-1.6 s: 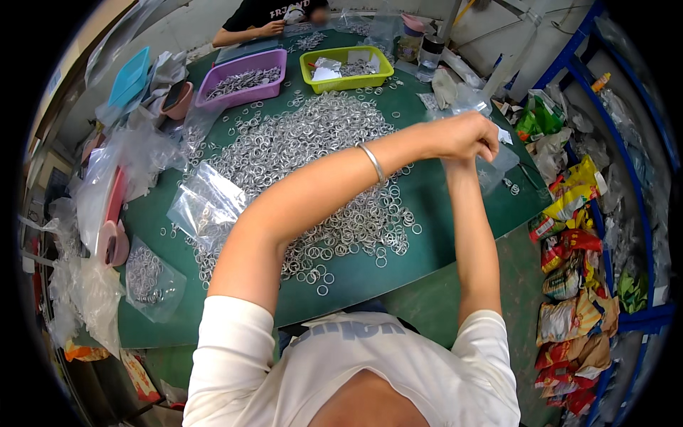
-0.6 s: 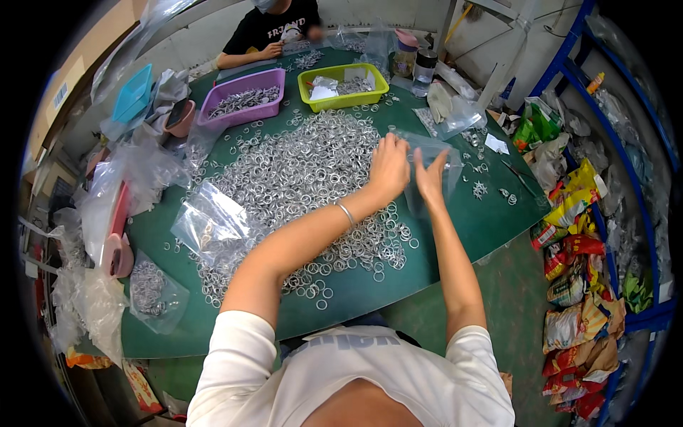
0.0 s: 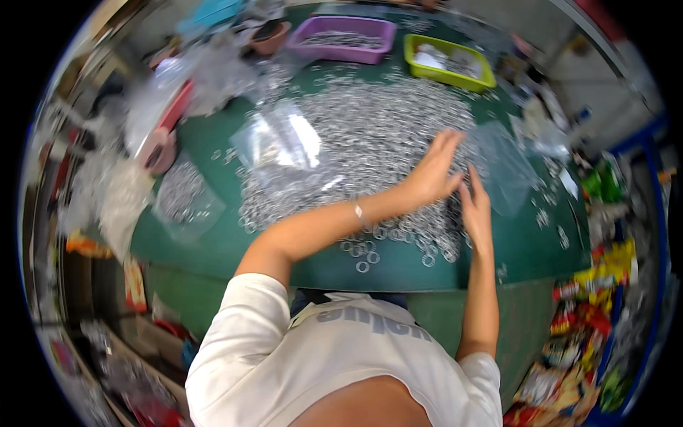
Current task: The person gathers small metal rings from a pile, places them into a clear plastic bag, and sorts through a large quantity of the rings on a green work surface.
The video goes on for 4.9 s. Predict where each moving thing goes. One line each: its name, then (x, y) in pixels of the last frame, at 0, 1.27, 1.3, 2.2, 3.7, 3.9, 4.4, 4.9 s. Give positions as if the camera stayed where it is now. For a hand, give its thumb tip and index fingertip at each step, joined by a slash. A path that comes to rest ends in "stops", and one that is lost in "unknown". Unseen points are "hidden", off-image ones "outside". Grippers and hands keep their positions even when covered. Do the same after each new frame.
bluish translucent plastic bag: (502, 168) (502, 168) (502, 168) (502, 168) (520, 161) (513, 157) (522, 148) (509, 166)
shiny clear plastic bag: (286, 153) (346, 144) (355, 147) (470, 215) (494, 187) (510, 175) (526, 158) (513, 165)
left hand: (459, 173)/(462, 135) (306, 167)/(334, 162) (317, 173)/(345, 167) (424, 230)/(441, 205) (492, 140)/(495, 137) (490, 132)/(494, 129) (507, 116)/(510, 113) (499, 126)/(489, 107)
right hand: (462, 184)/(468, 166) (404, 163)/(392, 175) (412, 167)/(398, 179) (480, 238)/(467, 227) (497, 201)/(490, 183) (515, 180)/(505, 164) (536, 166)/(520, 155) (534, 181)/(518, 172)

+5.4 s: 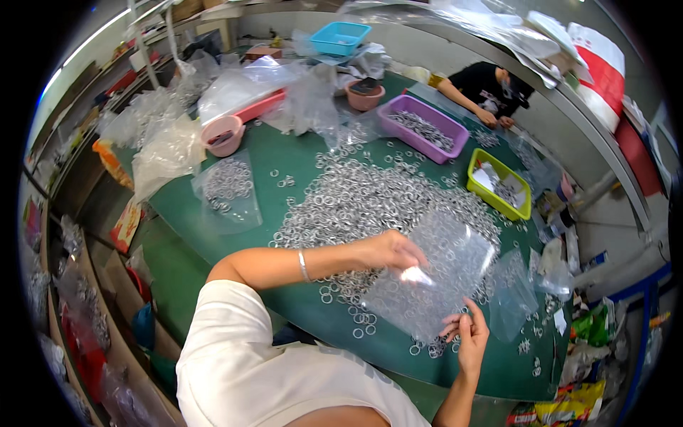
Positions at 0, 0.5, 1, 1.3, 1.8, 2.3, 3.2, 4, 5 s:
shiny clear plastic bag: (430, 274) (243, 86) (248, 87) stops
left hand: (415, 265)/(422, 265) (243, 96)/(238, 90) (263, 92)/(262, 94) (294, 119)/(298, 106) (352, 327)/(363, 318) (353, 318)/(364, 310) (357, 328)/(368, 328) (355, 325)/(364, 314) (371, 332)/(376, 323)
right hand: (464, 315)/(462, 299) (461, 311)/(460, 303) (464, 318)/(463, 312) (448, 326)/(450, 320) (392, 328)/(393, 319) (387, 331)/(389, 321) (365, 338)/(369, 329) (388, 312)/(391, 310) (418, 354)/(423, 351)

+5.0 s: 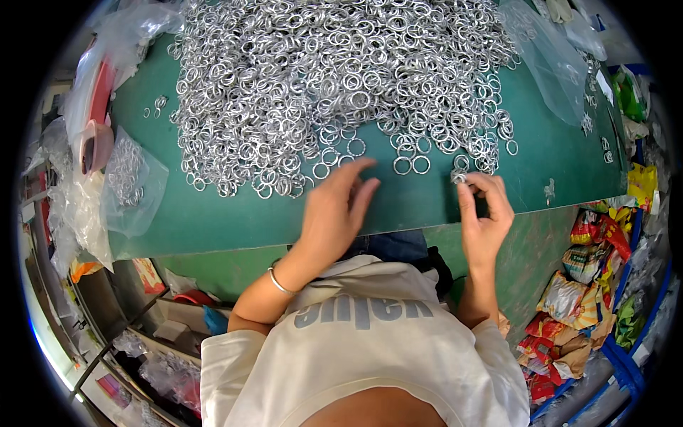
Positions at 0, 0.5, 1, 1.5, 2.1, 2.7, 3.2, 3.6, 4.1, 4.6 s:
tangled cluster of metal rings: (460, 178) (438, 203) (432, 196) (429, 203) (423, 206) (423, 210) (426, 204) (422, 205) (417, 221) (408, 227)
left hand: (375, 188)/(376, 170) (427, 209)/(430, 197) (411, 197)/(420, 196) (415, 198)/(423, 209) (408, 189)/(414, 206) (412, 194)/(420, 208) (414, 191)/(423, 200) (409, 212)/(415, 200) (403, 217)/(409, 216) (402, 218)/(398, 220)
right hand: (462, 184)/(467, 177) (451, 194)/(438, 185) (435, 210)/(441, 199) (433, 211)/(436, 202) (431, 210)/(431, 202) (423, 212)/(429, 206) (432, 208)/(435, 200) (427, 204)/(427, 197) (423, 218)/(422, 208) (416, 222)/(414, 216)

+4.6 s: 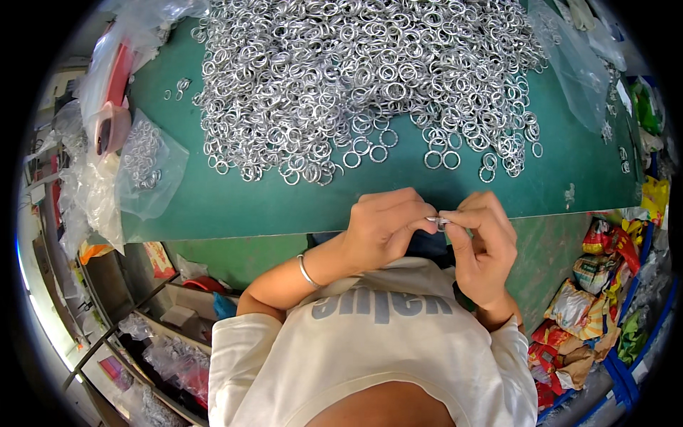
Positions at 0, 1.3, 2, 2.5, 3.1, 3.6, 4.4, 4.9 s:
tangled cluster of metal rings: (439, 221) (430, 237) (438, 217) (427, 215) (423, 234) (415, 232) (529, 177) (623, 178)
left hand: (433, 211)/(428, 213) (432, 232)/(423, 246) (430, 228)/(441, 201) (416, 210)/(413, 221) (421, 213)/(406, 243) (414, 197)/(404, 241) (433, 194)/(439, 203) (444, 190)/(450, 171)
right hand: (447, 216)/(445, 210) (439, 227)/(439, 216) (441, 213)/(444, 204) (433, 217)/(430, 225) (428, 228)/(428, 237) (424, 228)/(423, 234) (527, 174)/(519, 186) (619, 174)/(625, 178)

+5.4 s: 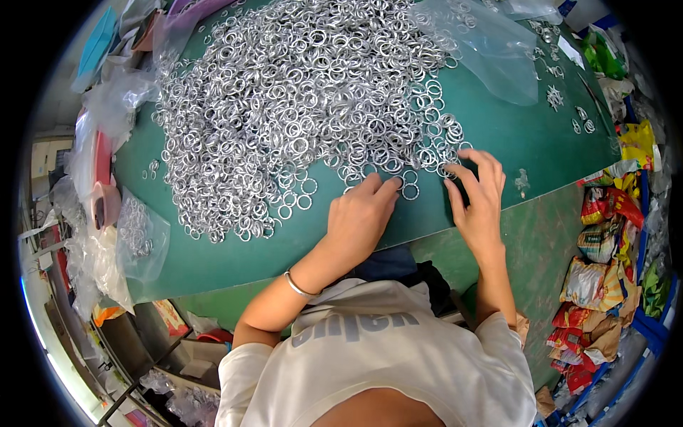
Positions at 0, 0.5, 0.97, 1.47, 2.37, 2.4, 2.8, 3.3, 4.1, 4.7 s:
handful of silver rings: hidden (388, 192) (369, 218) (356, 201) (335, 174) (333, 175) (324, 186) (322, 190) (320, 196) (339, 204)
small bunch of linked silver rings: hidden hidden hidden hidden hidden hidden hidden hidden (432, 177) (403, 198)
left hand: (396, 198)/(396, 185) (391, 202)/(386, 198) (368, 208)/(363, 222) (408, 180)/(412, 164) (336, 179)/(336, 169) (334, 180)/(334, 168) (326, 189)/(330, 172) (365, 202)/(368, 186) (315, 213)/(319, 195) (388, 213)/(385, 200)
right hand: (448, 182)/(452, 166) (445, 192)/(451, 174) (468, 174)/(469, 168) (457, 169)/(465, 149) (459, 160)/(463, 155) (466, 159)/(469, 158) (453, 157)/(457, 150) (485, 151)/(489, 150) (435, 168)/(434, 172) (405, 190)/(402, 201)

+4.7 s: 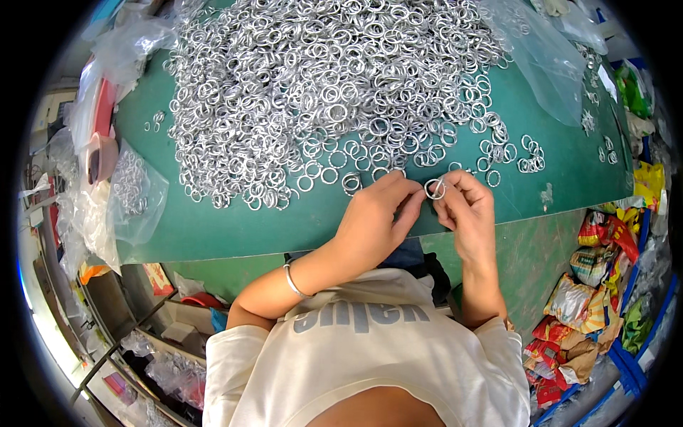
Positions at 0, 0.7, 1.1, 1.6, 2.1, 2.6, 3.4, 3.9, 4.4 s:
handful of silver rings: (366, 184) (393, 200) (381, 199) (349, 166) (401, 178) (395, 175) hidden hidden hidden
small bunch of linked silver rings: (435, 189) (431, 196) (422, 194) (443, 161) (430, 185) (443, 184) hidden hidden hidden
large pile of silver rings: (329, 85) (329, 85) (329, 85) (329, 85) (329, 85) (329, 85) (329, 85) (329, 85) (320, 73)
left hand: (419, 202)/(419, 188) (421, 206)/(419, 203) (404, 194)/(405, 197) (357, 176)/(351, 161) (424, 184)/(429, 170) (419, 170)/(424, 175) (341, 181)/(338, 167) (340, 166)/(339, 145) (294, 124)/(293, 102)
right hand: (439, 181)/(434, 192) (444, 184)/(438, 187) (432, 196)/(434, 191) (443, 170)/(450, 161) (436, 185)/(442, 183) (450, 163)/(443, 178) (449, 165)/(446, 141) (455, 140)/(465, 118) (364, 137)/(362, 78)

